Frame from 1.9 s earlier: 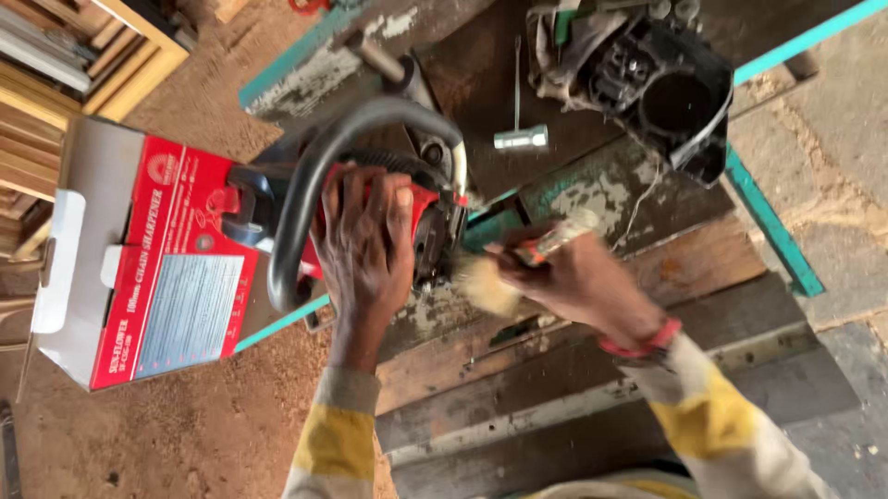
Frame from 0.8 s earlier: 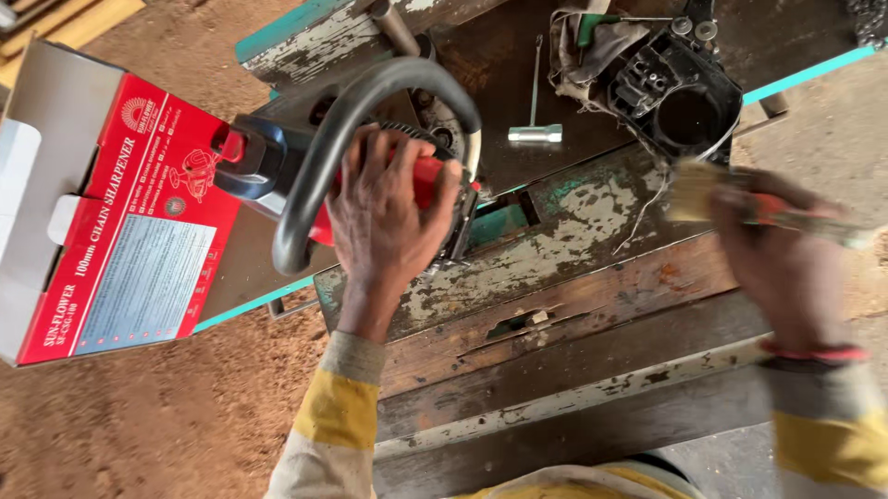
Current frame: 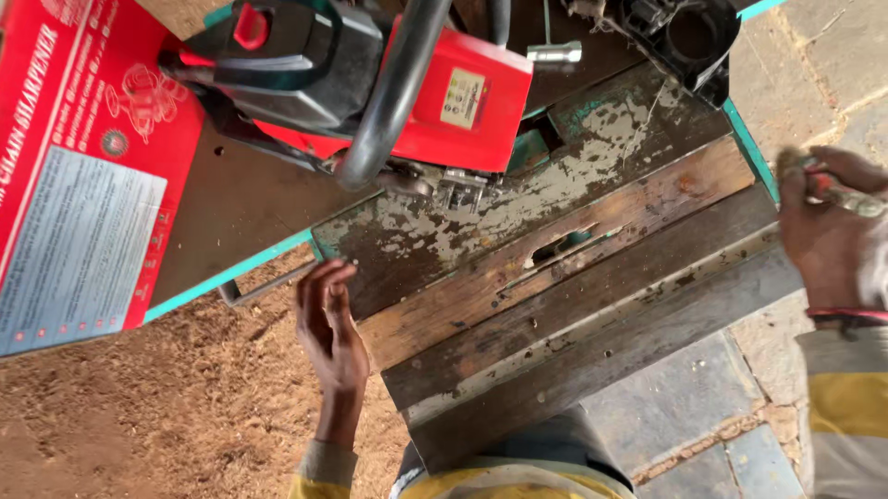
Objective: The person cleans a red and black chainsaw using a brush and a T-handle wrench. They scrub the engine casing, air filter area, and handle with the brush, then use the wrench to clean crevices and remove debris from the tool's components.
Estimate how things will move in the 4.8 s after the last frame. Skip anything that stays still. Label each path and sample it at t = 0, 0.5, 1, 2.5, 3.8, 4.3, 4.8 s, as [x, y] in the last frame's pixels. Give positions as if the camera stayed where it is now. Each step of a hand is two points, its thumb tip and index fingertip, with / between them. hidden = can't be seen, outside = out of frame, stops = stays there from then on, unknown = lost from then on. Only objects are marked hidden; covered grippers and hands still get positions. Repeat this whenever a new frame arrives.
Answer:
red and black chainsaw: [375, 90] [375, 90] [375, 90] [375, 90] [375, 90] [409, 116] [451, 127]
paintbrush: [826, 187] [611, 310] [476, 491] [605, 197] [657, 195] [555, 81] [569, 142]
left hand: [330, 284]/[349, 269] [319, 280]/[335, 260] [374, 274]/[384, 255] [289, 303]/[314, 269] [387, 176]/[345, 168] [386, 158]/[349, 156] [351, 17]/[309, 45]
right hand: [788, 170]/[780, 151] [558, 355]/[541, 320] [475, 441]/[455, 410] [621, 190]/[606, 180] [630, 130]/[609, 103] [504, 32]/[493, 43] [530, 72]/[531, 109]

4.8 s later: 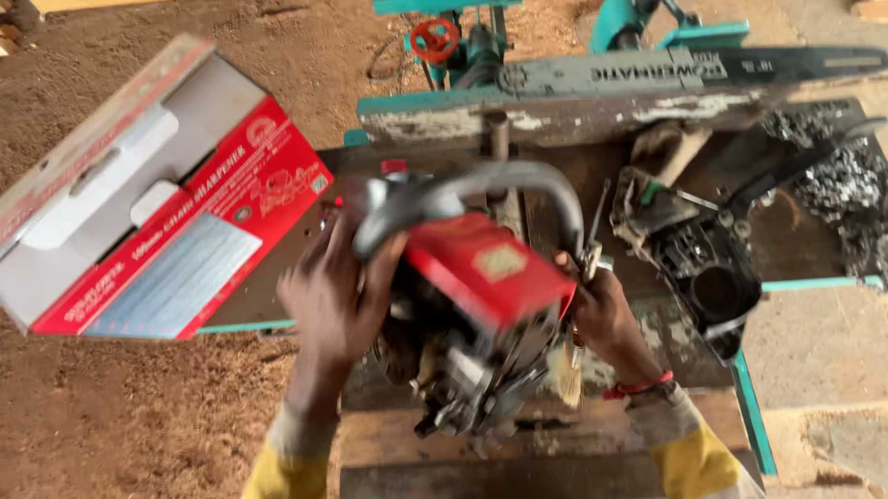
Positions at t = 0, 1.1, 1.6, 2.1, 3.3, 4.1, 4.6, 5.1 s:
red and black chainsaw: [465, 305] [475, 267] [476, 260] [478, 242] [478, 255] [471, 255] [479, 244] [479, 247]
paintbrush: [576, 340] [656, 433] outside [556, 455] [423, 436] [482, 453] [432, 433] [376, 452]
left hand: [394, 243]/[364, 241] [462, 209]/[427, 199] [435, 228]/[412, 193] [418, 227]/[424, 189] [427, 227]/[415, 195] [426, 229]/[414, 196] [428, 222]/[429, 187] [429, 215]/[416, 176]
right hand: [560, 270]/[554, 295] [670, 419]/[655, 405] [608, 481]/[609, 460] [558, 469]/[552, 455] [410, 427]/[410, 416] [491, 494]/[481, 462] [427, 422]/[429, 412] [371, 433]/[364, 427]

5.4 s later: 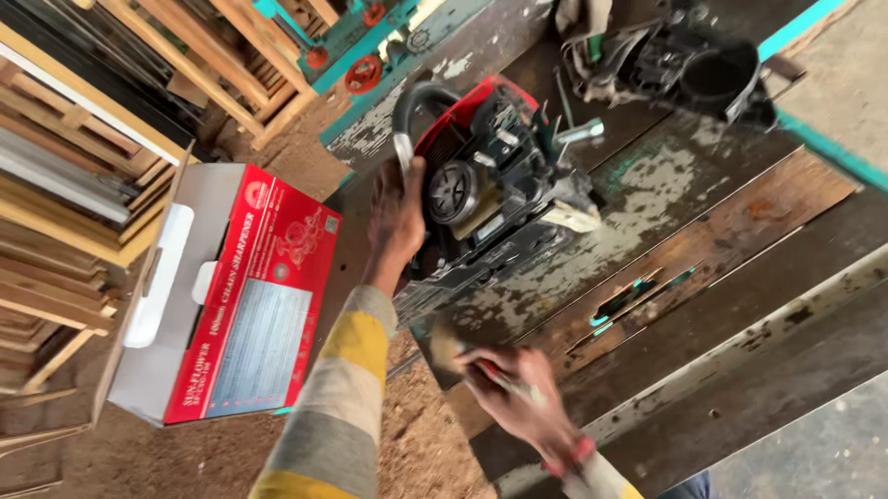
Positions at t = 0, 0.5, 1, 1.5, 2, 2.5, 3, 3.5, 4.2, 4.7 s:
red and black chainsaw: [479, 187] [477, 187] [470, 194] [458, 203] [477, 188] [479, 174] stops
paintbrush: [481, 367] [637, 290] [617, 294] [618, 253] [521, 278] [496, 329] [503, 345] [401, 338] [393, 381] [408, 366]
left hand: [413, 162]/[400, 159] [405, 162]/[398, 160] [404, 146]/[397, 148] [399, 162]/[399, 144] [415, 142]/[408, 161] [409, 138]/[408, 143] [409, 137]/[411, 149] [415, 138]/[425, 142] [431, 139]/[433, 150] [421, 136]/[436, 149]
right hand: [471, 362]/[467, 359] [614, 275]/[607, 264] [606, 292]/[590, 272] [606, 257]/[591, 244] [517, 349]/[516, 304] [509, 359]/[491, 333] [503, 351]/[487, 338] [384, 356]/[386, 343] [402, 391]/[394, 382] [414, 381]/[403, 374]

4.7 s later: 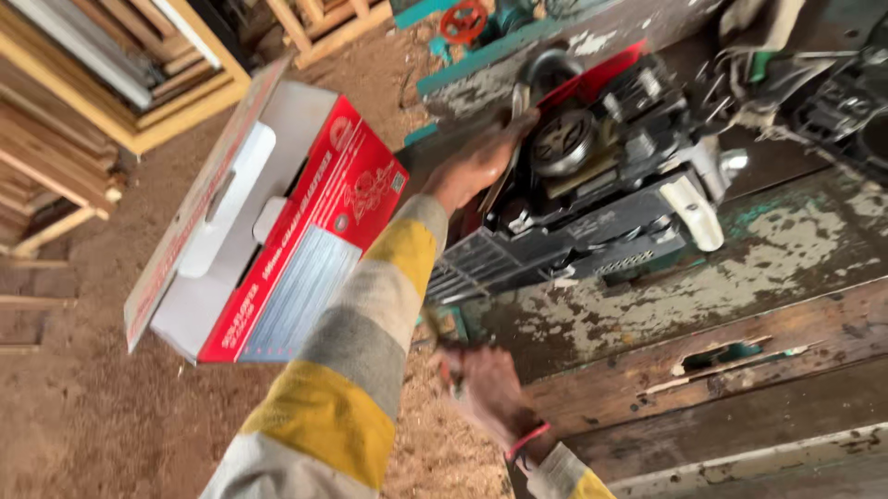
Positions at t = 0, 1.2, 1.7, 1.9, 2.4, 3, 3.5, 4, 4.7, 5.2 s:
red and black chainsaw: [576, 177] [597, 189] [595, 184] [599, 168] [579, 179] [565, 195] [588, 182] [557, 188] [565, 180] [566, 190]
paintbrush: [444, 353] [574, 277] [792, 261] [801, 339] [645, 354] [650, 363] stops
metal T-handle wrench: [724, 155] hidden hidden hidden hidden [713, 150] [613, 181] [431, 237] [430, 231] [385, 237]
left hand: [531, 113]/[530, 131] [540, 179]/[563, 140] [545, 124]/[529, 120] [532, 128]/[539, 110] [515, 140]/[529, 124] [522, 132]/[505, 138] [536, 115]/[511, 127] [506, 125]/[512, 116] [520, 128]/[515, 112] [524, 131]/[519, 131]
right hand: [442, 369]/[433, 358] [557, 279]/[542, 264] [707, 241]/[712, 216] [775, 326]/[755, 315] [655, 362]/[663, 387] [709, 182]/[691, 151] outside [650, 245]/[582, 220] [613, 245]/[567, 202] [557, 273]/[533, 230]

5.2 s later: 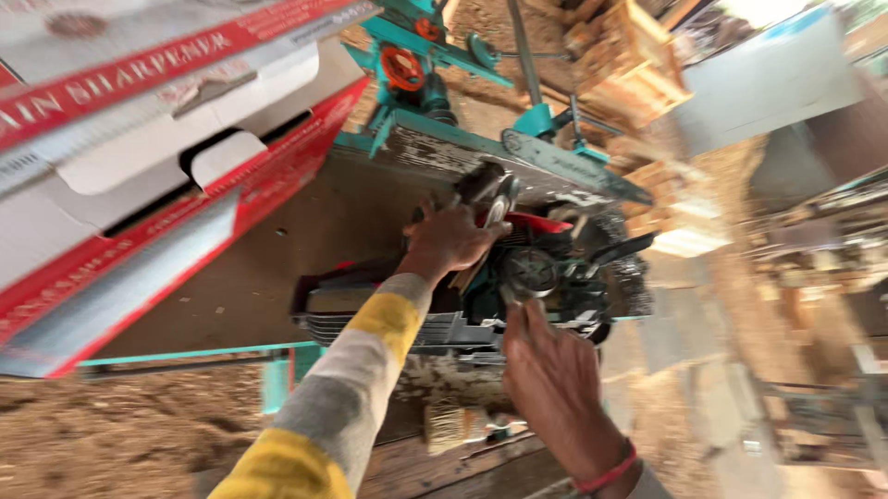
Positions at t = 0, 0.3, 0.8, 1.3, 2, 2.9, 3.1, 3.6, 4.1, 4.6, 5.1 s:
metal T-handle wrench: [513, 294] [517, 299] [517, 301] [512, 310] [520, 323] [586, 354] [589, 318] [570, 336] [564, 306] [588, 377] [581, 356]
left hand: [511, 233]/[473, 216] [529, 234]/[494, 210] [526, 242]/[502, 212] [520, 245]/[489, 226] [515, 239]/[476, 226] [515, 224]/[472, 214] [519, 222]/[493, 211] [519, 216]/[496, 210] [514, 220]/[494, 211] [516, 229]/[494, 218] [524, 239]/[498, 214]
right hand: [535, 357]/[528, 319] [520, 350]/[525, 311] [525, 344]/[530, 307] [519, 369]/[517, 302] [512, 326]/[522, 311] [587, 359]/[591, 347] [589, 323]/[590, 317] [576, 350]/[562, 338] [566, 327]/[562, 313] [584, 393]/[587, 371] [581, 369]/[584, 352]

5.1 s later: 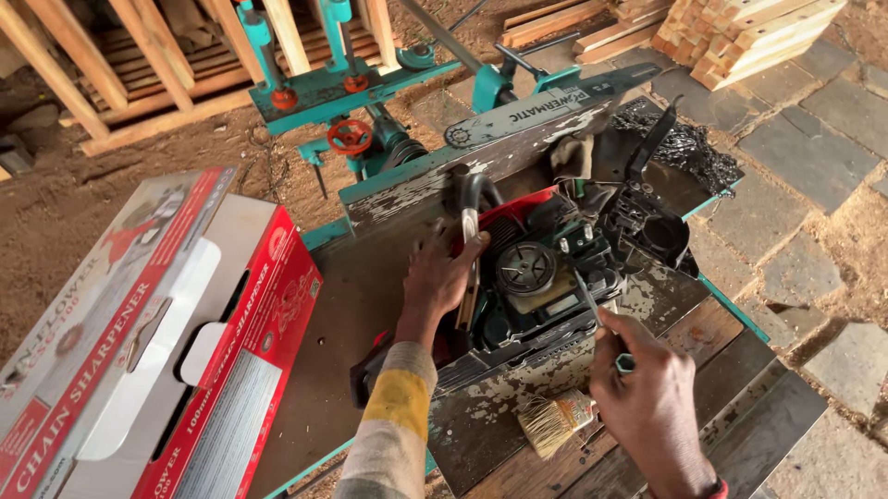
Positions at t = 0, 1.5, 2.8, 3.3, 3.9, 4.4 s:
metal T-handle wrench: [602, 322] [610, 316] [607, 280] [614, 262] [687, 312] [694, 281]
right hand: [607, 336]/[605, 314] [615, 334]/[609, 314] [585, 309]/[586, 296] [613, 282]/[613, 277] [671, 319]/[668, 327] [707, 291]/[707, 288]

